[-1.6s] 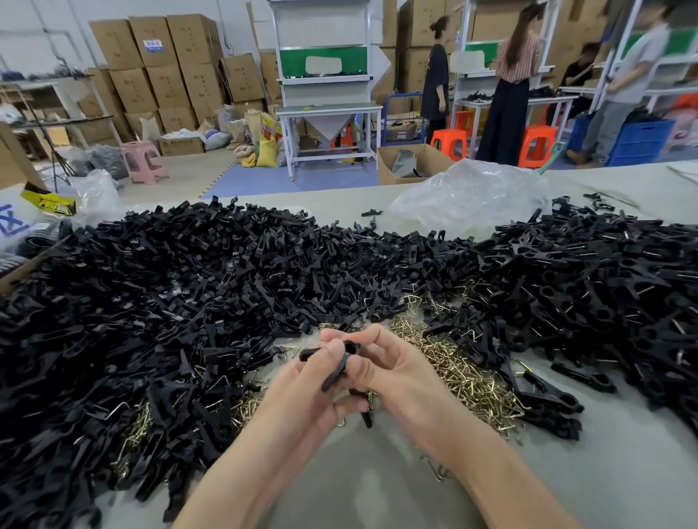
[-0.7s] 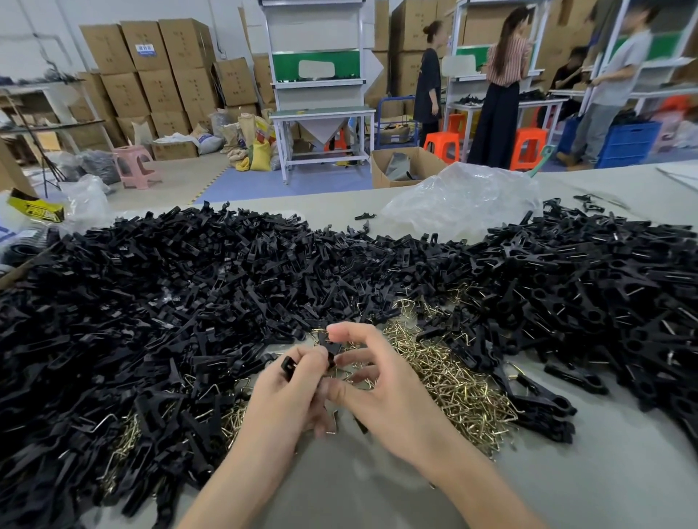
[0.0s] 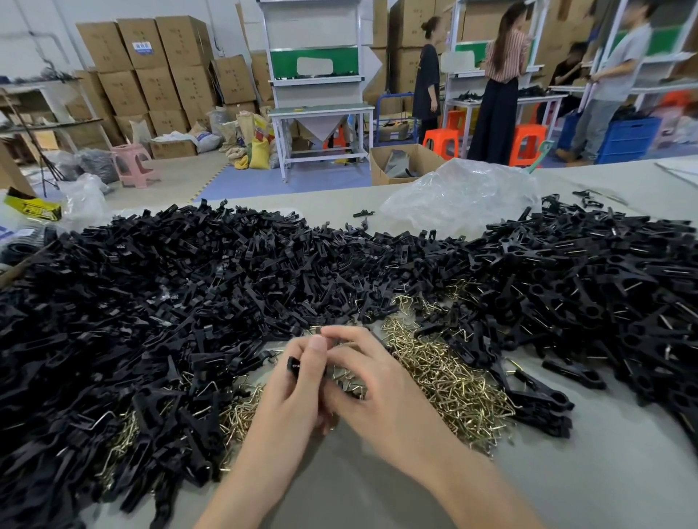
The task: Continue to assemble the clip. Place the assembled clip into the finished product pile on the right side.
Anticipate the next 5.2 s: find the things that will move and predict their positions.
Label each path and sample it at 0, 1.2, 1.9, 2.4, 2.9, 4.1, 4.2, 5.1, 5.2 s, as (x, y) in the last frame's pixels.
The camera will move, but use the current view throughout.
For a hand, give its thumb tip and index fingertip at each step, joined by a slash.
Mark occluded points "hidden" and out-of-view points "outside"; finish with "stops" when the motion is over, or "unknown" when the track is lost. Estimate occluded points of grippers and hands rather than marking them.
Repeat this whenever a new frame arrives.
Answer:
black plastic clip half: hidden (343, 326) (351, 336) (363, 339) (350, 345) (341, 355) (342, 355) (364, 332) (363, 331)
black plastic clip half: hidden (277, 345) (323, 346) (300, 342) (305, 341) (329, 349) (330, 349) (350, 324) (350, 324)
left hand: (327, 346)/(349, 345) (290, 353)/(286, 337) (332, 352)/(339, 326) (318, 340)/(323, 326) (302, 341)/(310, 309) (318, 346)/(334, 334) (318, 345)/(331, 335) (324, 382)/(317, 372) (320, 376)/(319, 377)
right hand: (319, 379)/(307, 359) (354, 341)/(336, 318) (365, 326)/(348, 321) (365, 337)/(359, 313) (354, 342)/(346, 313) (345, 357)/(335, 324) (344, 356)/(334, 323) (367, 328)/(366, 307) (368, 328)/(366, 307)

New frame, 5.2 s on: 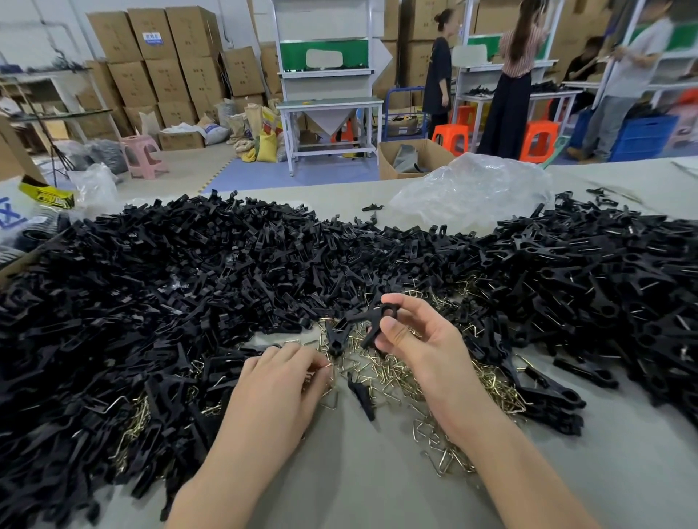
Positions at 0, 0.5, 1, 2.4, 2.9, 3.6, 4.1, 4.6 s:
black plastic clip half: (374, 324) (351, 342) (361, 326) (335, 375) (329, 369) hidden hidden hidden
black plastic clip half: (361, 316) (334, 337) (349, 319) (309, 361) (300, 359) hidden hidden hidden
black plastic clip half: (362, 397) (362, 397) (362, 397) (362, 397) (362, 397) (362, 397) (362, 397) (353, 327)
black plastic clip half: hidden hidden hidden hidden hidden hidden (282, 345) (300, 320)
brass wire spring: (325, 368) (317, 337) (325, 334) hidden hidden hidden hidden hidden
left hand: (330, 367)/(328, 368) (317, 348)/(334, 331) (320, 330)/(327, 334) (362, 347)/(381, 365) (335, 338)/(344, 379) (332, 344)/(329, 324) (275, 365)/(263, 359) (302, 328)/(307, 321)
right hand: (379, 321)/(378, 299) (356, 340)/(348, 318) (371, 331)/(366, 305) (342, 364)/(328, 343) (327, 380)/(321, 316) (500, 268)/(478, 269) (350, 357)/(334, 335) (361, 334)/(348, 317)

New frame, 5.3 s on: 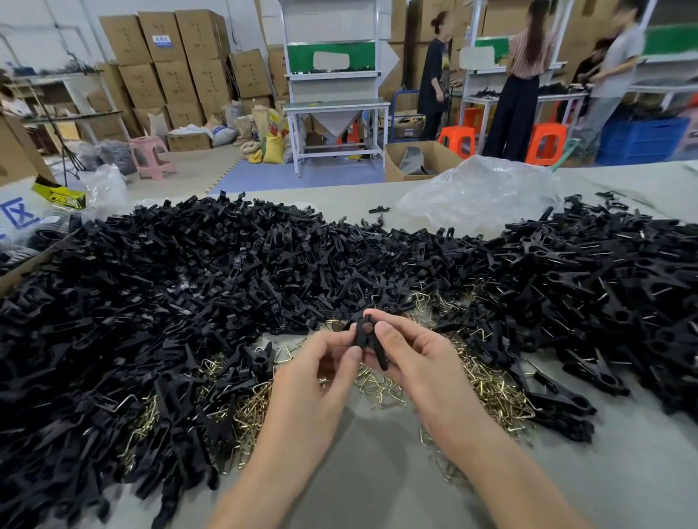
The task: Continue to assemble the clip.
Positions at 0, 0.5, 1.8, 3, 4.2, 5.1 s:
black plastic clip half: (375, 342) (371, 343) (390, 328) (384, 332) (364, 337) (346, 364)
black plastic clip half: (360, 337) (360, 338) (374, 324) (367, 324) (349, 327) (308, 366)
brass wire spring: hidden hidden (331, 346) (336, 331) (341, 350) hidden
left hand: (357, 351)/(364, 341) (357, 353)/(364, 342) (323, 345)/(332, 348) (328, 340)/(331, 327) (340, 342)/(332, 325) (340, 339)/(338, 355)
right hand: (377, 324)/(364, 309) (375, 325)/(363, 309) (401, 317)/(388, 304) (396, 318)/(386, 306) (381, 330)/(371, 316) (332, 369)/(323, 370)

